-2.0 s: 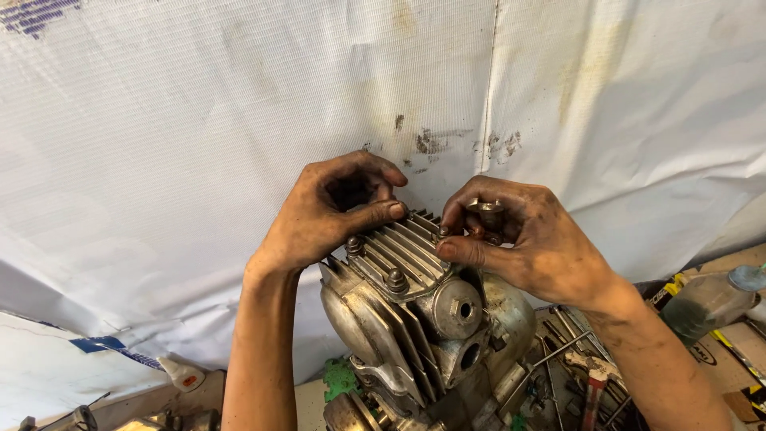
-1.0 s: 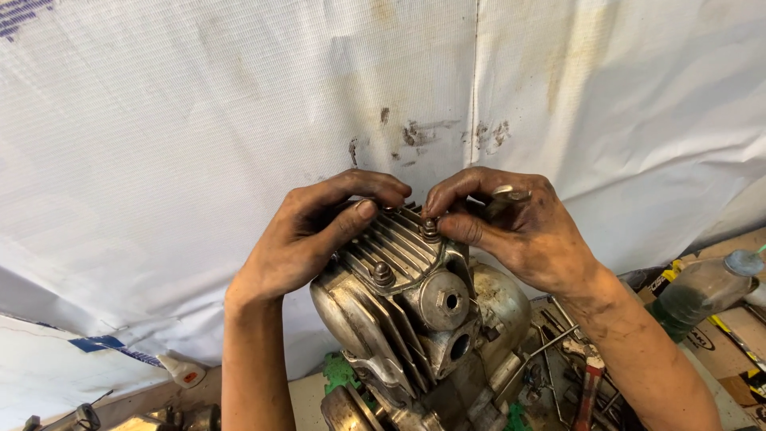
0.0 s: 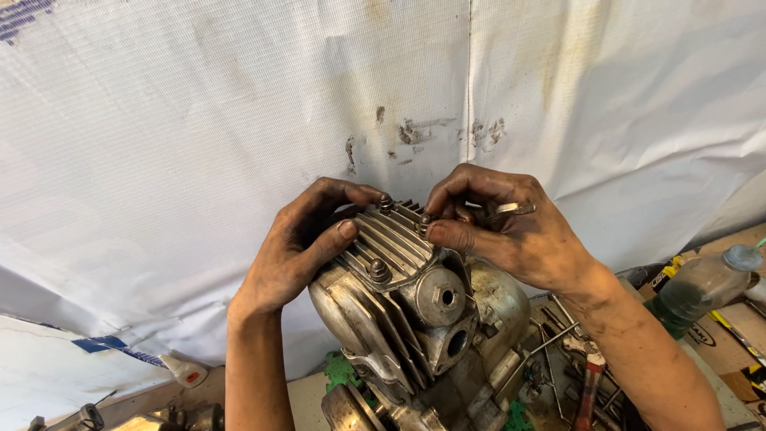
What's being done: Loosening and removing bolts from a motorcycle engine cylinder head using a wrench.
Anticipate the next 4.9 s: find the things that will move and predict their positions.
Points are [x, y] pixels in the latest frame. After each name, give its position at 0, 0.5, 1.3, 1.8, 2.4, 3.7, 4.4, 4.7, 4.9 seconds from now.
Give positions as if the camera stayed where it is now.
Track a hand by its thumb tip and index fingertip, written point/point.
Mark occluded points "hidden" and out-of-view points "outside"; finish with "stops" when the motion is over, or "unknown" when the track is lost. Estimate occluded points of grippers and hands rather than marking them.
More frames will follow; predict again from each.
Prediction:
steel combination wrench: [503, 212] [512, 215] [517, 189] [517, 209] [486, 187] [476, 187] [517, 234] [515, 210] [485, 187]
left hand: [357, 227]/[366, 203] [367, 245]/[372, 236] [373, 252]/[378, 245] [372, 244]/[395, 201] [387, 250]/[420, 229] [373, 246]/[405, 231] stops
right hand: [436, 236]/[427, 218] [443, 221]/[424, 213] [522, 155]/[477, 158] [547, 218]/[545, 209] [505, 179]/[511, 136] [463, 191]/[470, 189] [452, 232]/[473, 227] [472, 215]/[486, 211] [467, 193]/[477, 185]

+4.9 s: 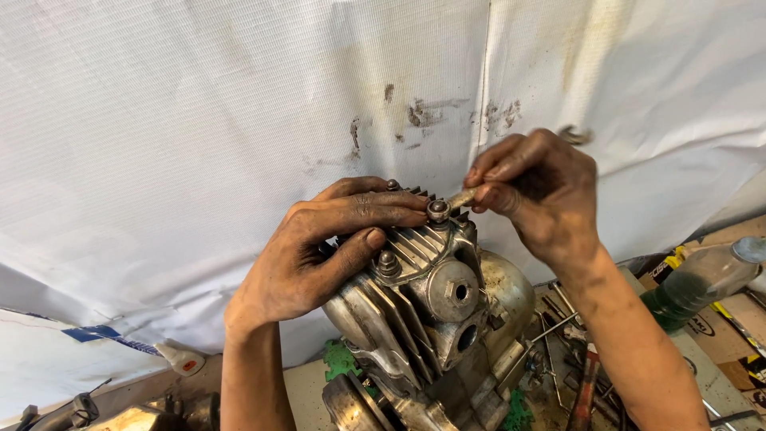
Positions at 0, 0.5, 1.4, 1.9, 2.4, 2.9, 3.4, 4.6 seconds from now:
steel combination wrench: [503, 176] [539, 148] [475, 170] [553, 194] [547, 226] [503, 173] [483, 160] [497, 167]
right hand: [484, 182]/[494, 175] [508, 155]/[518, 147] [470, 181]/[478, 172] [493, 204]/[509, 199] [477, 220]/[504, 220] [484, 185]/[498, 175] [477, 177]/[490, 169] [482, 177]/[497, 175]

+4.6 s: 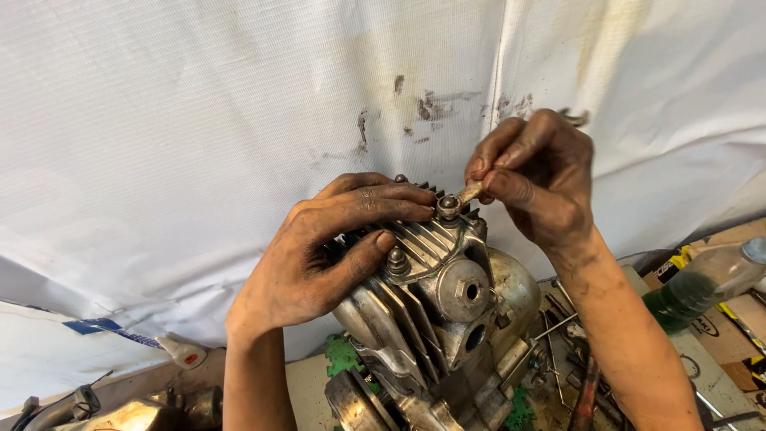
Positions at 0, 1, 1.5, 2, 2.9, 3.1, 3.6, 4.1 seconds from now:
steel combination wrench: [509, 165] [549, 215] [487, 167] [553, 196] [478, 150] [528, 158] [541, 184] [534, 160]
left hand: [394, 241]/[424, 214] [421, 321]/[335, 213] [410, 312]/[334, 230] [406, 309]/[334, 231] stops
right hand: [494, 176]/[508, 174] [477, 215]/[503, 207] [478, 172]/[494, 171] [484, 205]/[507, 196] [474, 160]/[482, 153] [502, 161]/[513, 157] [491, 184]/[513, 181] [489, 164]/[509, 157]

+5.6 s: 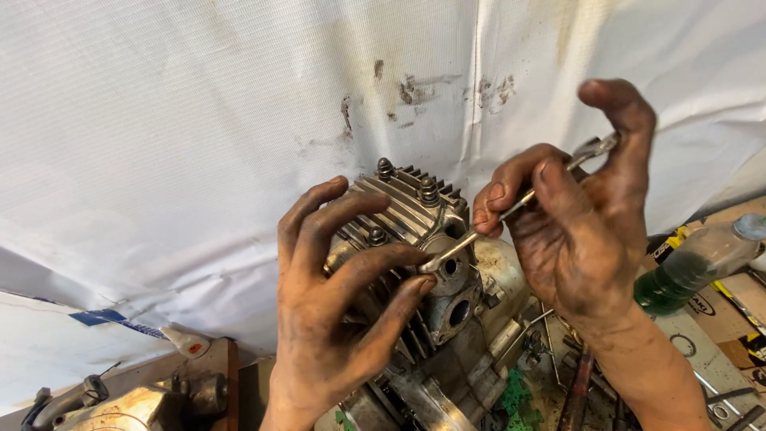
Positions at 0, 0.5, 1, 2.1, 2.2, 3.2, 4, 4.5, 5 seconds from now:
steel combination wrench: [515, 208] [511, 191] [495, 174] [517, 323] [516, 325] [438, 391] [430, 369] outside outside
domed metal cap nut: [429, 188] [429, 188] [422, 183] [433, 342] [433, 345] [375, 394] hidden hidden hidden
left hand: [428, 285]/[417, 256] [372, 254]/[356, 209] [370, 255]/[359, 214] [433, 363]/[427, 329] [431, 368]/[425, 336] [383, 417]/[373, 393] [360, 376]/[354, 354] [363, 410]/[358, 392] [371, 411]/[359, 391]
right hand: [554, 168]/[591, 101] [486, 152]/[450, 140] [430, 196]/[426, 180] [451, 361]/[428, 323] [452, 359]/[430, 326] [410, 399]/[389, 373] [397, 345]/[388, 326] outside/[374, 386] outside

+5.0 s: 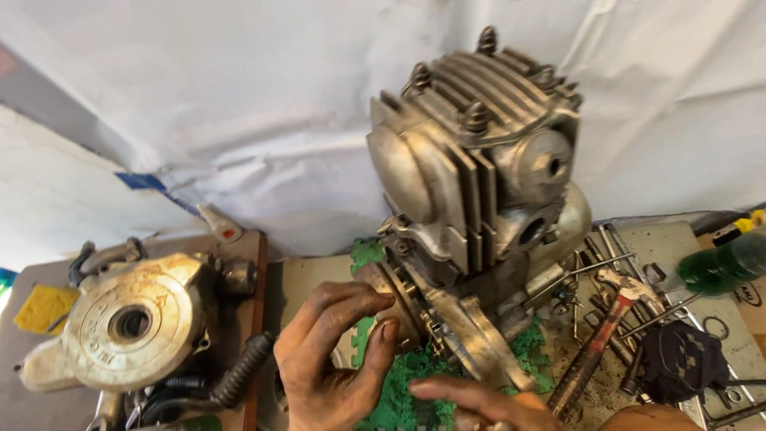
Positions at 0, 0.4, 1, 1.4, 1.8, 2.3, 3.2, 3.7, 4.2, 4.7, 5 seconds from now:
steel combination wrench: [497, 426] [571, 226] [499, 158] [497, 151] [494, 160] [486, 198] [469, 149] [492, 217] [457, 161] [485, 172] [494, 205]
domed metal cap nut: [476, 116] [476, 116] [476, 116] [452, 141] [429, 167] [401, 196] stops
left hand: [386, 315]/[378, 296] [390, 217]/[383, 196] [399, 206]/[391, 182] [398, 202]/[392, 180] [394, 203]/[391, 182] [390, 204]/[394, 186] [379, 186]/[371, 158] [386, 203]/[383, 187] [398, 244]/[397, 187] [388, 228]/[393, 189] [395, 207]/[390, 183]
right hand: [468, 426]/[442, 383] [642, 151]/[544, 193] [586, 140]/[559, 152] [573, 128]/[547, 146] [560, 132]/[537, 149] [544, 204]/[543, 204] [519, 124]/[523, 106] [543, 226]/[563, 212] [508, 137]/[514, 115] [539, 153]/[546, 148] [550, 206]/[574, 191]

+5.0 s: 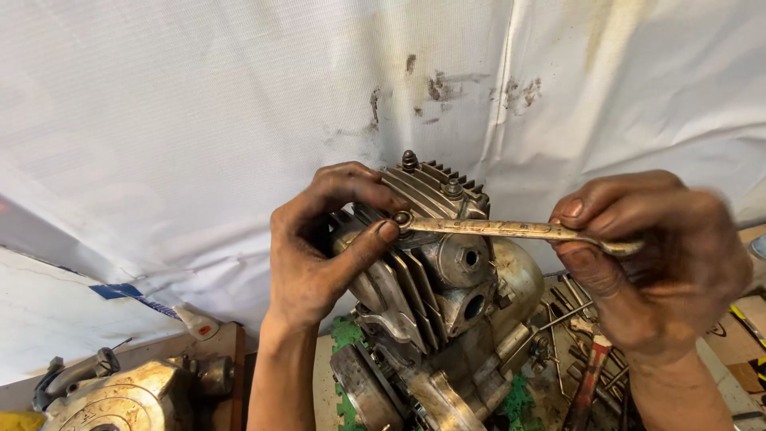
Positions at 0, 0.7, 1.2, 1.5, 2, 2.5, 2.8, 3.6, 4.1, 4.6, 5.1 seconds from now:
steel combination wrench: [509, 230] [440, 156] [500, 258] [506, 242] [436, 165] [513, 210] [494, 265] [460, 154] [490, 270] [507, 228] [425, 169]
left hand: [397, 231]/[391, 204] [399, 241]/[359, 138] [396, 231]/[368, 145] [399, 235]/[372, 149] [401, 238]/[367, 143] [390, 235]/[363, 150] [390, 236]/[372, 160] [390, 231]/[378, 186] [390, 229]/[369, 160] [390, 232]/[372, 154] [395, 238]/[380, 165]
right hand: [574, 234]/[601, 217] [474, 121]/[468, 109] [556, 279]/[594, 267] [573, 235]/[617, 206] [467, 129]/[452, 114] [588, 186]/[610, 179] [528, 283]/[554, 286] [511, 126]/[509, 122] [528, 326]/[541, 297] [551, 228]/[571, 214] [443, 145]/[441, 138]

